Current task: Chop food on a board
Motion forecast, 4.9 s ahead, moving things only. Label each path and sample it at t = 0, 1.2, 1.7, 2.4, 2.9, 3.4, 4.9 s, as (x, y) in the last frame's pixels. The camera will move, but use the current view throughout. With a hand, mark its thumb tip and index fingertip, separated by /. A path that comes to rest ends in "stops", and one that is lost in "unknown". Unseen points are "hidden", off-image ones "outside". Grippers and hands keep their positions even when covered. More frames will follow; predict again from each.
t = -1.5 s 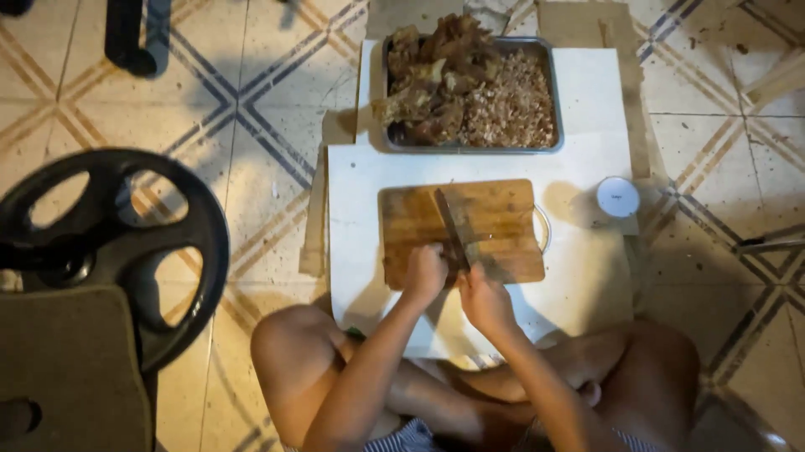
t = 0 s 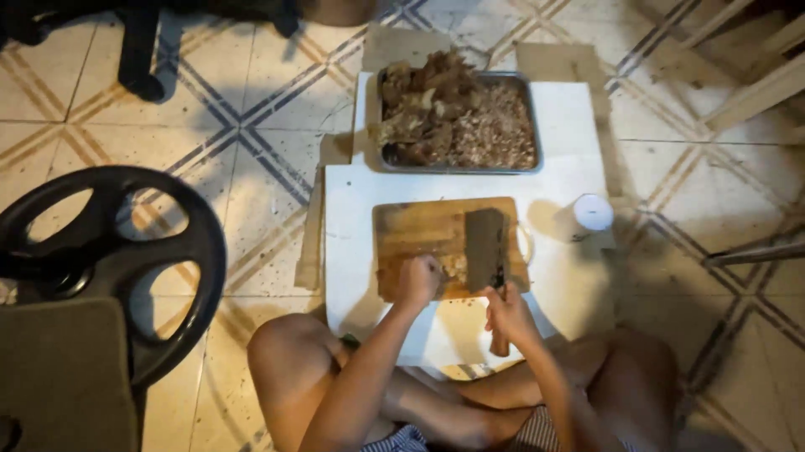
metal cleaver with wooden handle: (487, 261) (491, 282) (491, 282) (507, 291) (504, 299) (503, 294) (485, 279)
small bunch of chopped meat: (450, 269) (449, 277) (454, 277) (469, 288) (471, 304) stops
left hand: (436, 267)/(439, 271) (440, 281)/(434, 278) (443, 282)/(438, 280) (462, 296)/(460, 288) (468, 309)/(474, 288) (470, 305)/(467, 285) (460, 311)/(461, 299)

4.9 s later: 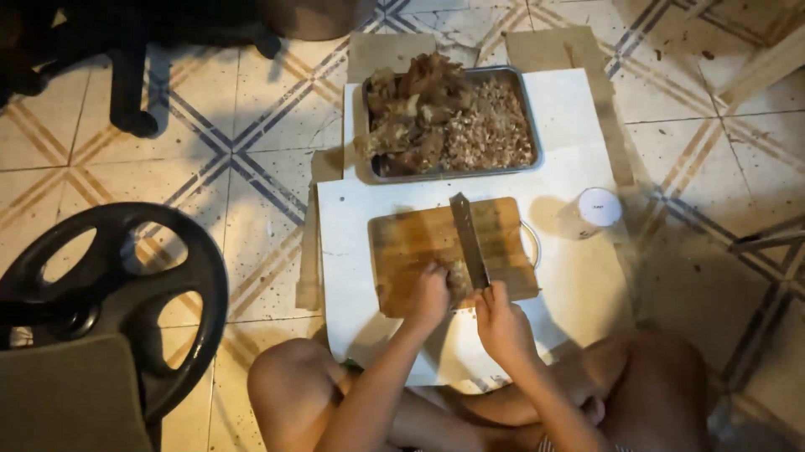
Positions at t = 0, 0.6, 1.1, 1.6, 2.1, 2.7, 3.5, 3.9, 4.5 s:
metal cleaver with wooden handle: (472, 251) (472, 243) (464, 249) (456, 258) (454, 256) (452, 253) (459, 240) (449, 258) (520, 268)
small bunch of chopped meat: (455, 276) (452, 271) (447, 269) (446, 276) (445, 272) (442, 269) (443, 270) (439, 275) (454, 268)
left hand: (449, 286)/(450, 274) (446, 279)/(446, 273) (444, 279)/(444, 277) (443, 280)/(444, 279) (441, 279)/(442, 280) (443, 276)/(442, 280) (433, 273)/(437, 278) (441, 279)/(440, 272) (457, 227)/(470, 213)
right hand: (478, 299)/(484, 292) (476, 297)/(483, 293) (468, 297)/(475, 297) (468, 303)/(477, 300) (466, 304)/(474, 303) (464, 298)/(472, 295) (466, 294)/(475, 292) (454, 297)/(463, 298) (523, 307)/(532, 320)

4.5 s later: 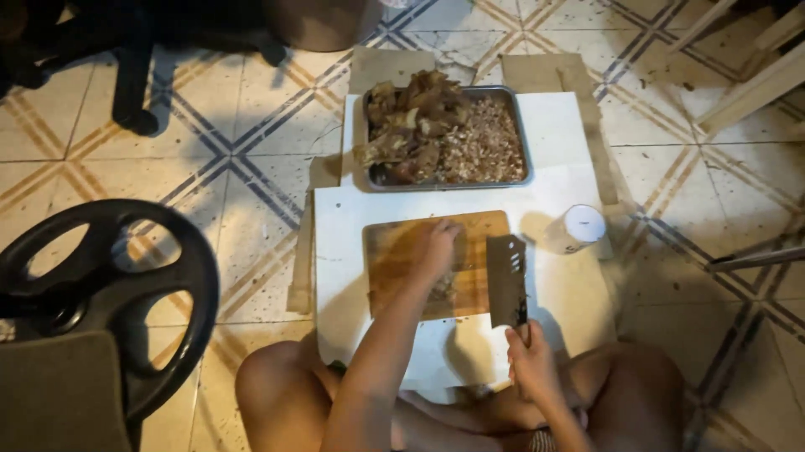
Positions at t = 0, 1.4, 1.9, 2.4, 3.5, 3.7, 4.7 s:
metal cleaver with wooden handle: (508, 290) (472, 246) (505, 276) (463, 287) (532, 133) (559, 98) (526, 128)
left hand: (447, 247)/(460, 233) (439, 299)/(446, 277) (430, 287)/(430, 264) (435, 292)/(444, 270) (425, 259)/(426, 253) (426, 249)/(429, 247) (427, 252)/(429, 250)
right hand: (510, 330)/(518, 342) (475, 281)/(481, 287) (516, 308)/(516, 311) (469, 322)/(475, 330) (529, 171)/(539, 169) (555, 138)/(560, 146) (523, 157)/(528, 160)

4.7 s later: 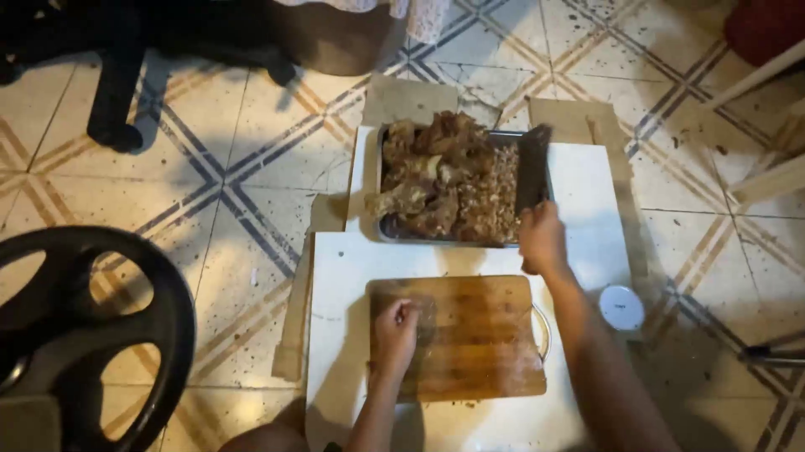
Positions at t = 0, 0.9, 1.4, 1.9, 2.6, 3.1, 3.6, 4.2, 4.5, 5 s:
metal cleaver with wooden handle: (533, 176) (518, 319) (494, 358) (518, 362) (522, 368) (522, 372) (473, 336) (462, 321) (493, 307) (485, 309)
large pale cooked meat piece: (402, 198) (395, 190) (431, 184) (463, 363) (455, 349) (459, 363) (452, 353) (434, 340) (447, 356) (447, 353)
left hand: (418, 306)/(420, 303) (393, 215)/(363, 191) (386, 209)/(394, 195) (419, 347)/(425, 305) (417, 329)/(394, 331) (448, 333)/(420, 303) (451, 335)/(421, 296) (447, 338)/(416, 300) (443, 336)/(417, 300) (442, 334)/(415, 296)
right hand: (528, 208)/(533, 210) (533, 360)/(534, 369) (506, 397)/(504, 394) (523, 399)/(533, 412) (525, 406)/(534, 420) (526, 412)/(533, 426) (480, 384)/(491, 381) (471, 374)/(482, 368) (488, 372)/(500, 370) (487, 362)/(500, 362)

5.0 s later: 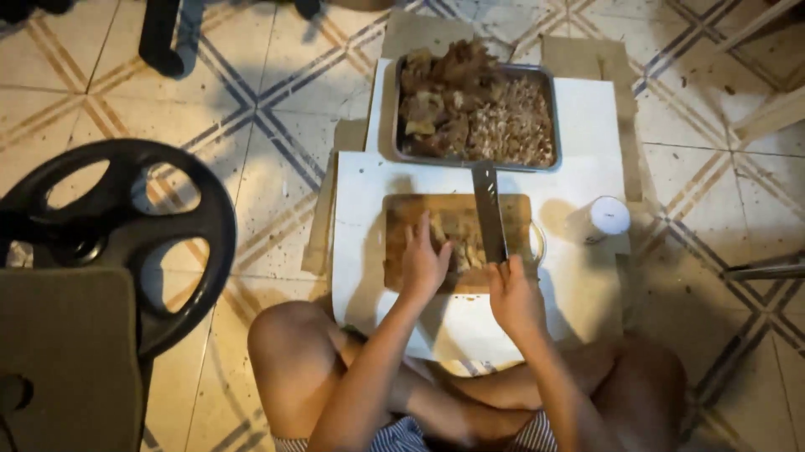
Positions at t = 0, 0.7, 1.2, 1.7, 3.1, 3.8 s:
metal cleaver with wooden handle: (491, 222) (480, 230) (498, 213) (505, 213) (462, 235) (472, 242)
large pale cooked meat piece: (454, 242) (451, 241) (451, 240) (449, 240) (433, 230) (434, 243)
left hand: (449, 243)/(426, 208) (452, 241)/(425, 210) (448, 237)/(421, 208) (446, 237)/(417, 211) (442, 241)/(417, 214) (441, 246)/(412, 219)
right hand: (489, 267)/(501, 270) (473, 278)/(482, 280) (489, 268)/(495, 270) (505, 255)/(512, 269) (467, 280)/(476, 281) (477, 276)/(485, 282)

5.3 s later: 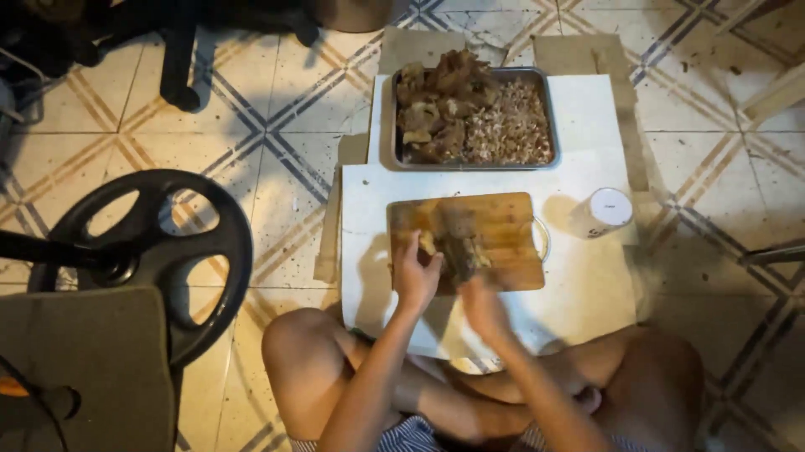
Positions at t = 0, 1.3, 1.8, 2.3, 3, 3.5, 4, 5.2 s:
metal cleaver with wooden handle: (458, 249) (477, 255) (459, 245) (454, 247) (466, 220) (463, 215) (465, 211) (474, 233)
right hand: (466, 282)/(474, 285) (482, 288)/(491, 293) (468, 283)/(475, 288) (462, 283)/(469, 289) (471, 266)/(481, 272) (470, 265)/(481, 269) (467, 262)/(479, 266) (474, 278)/(483, 283)

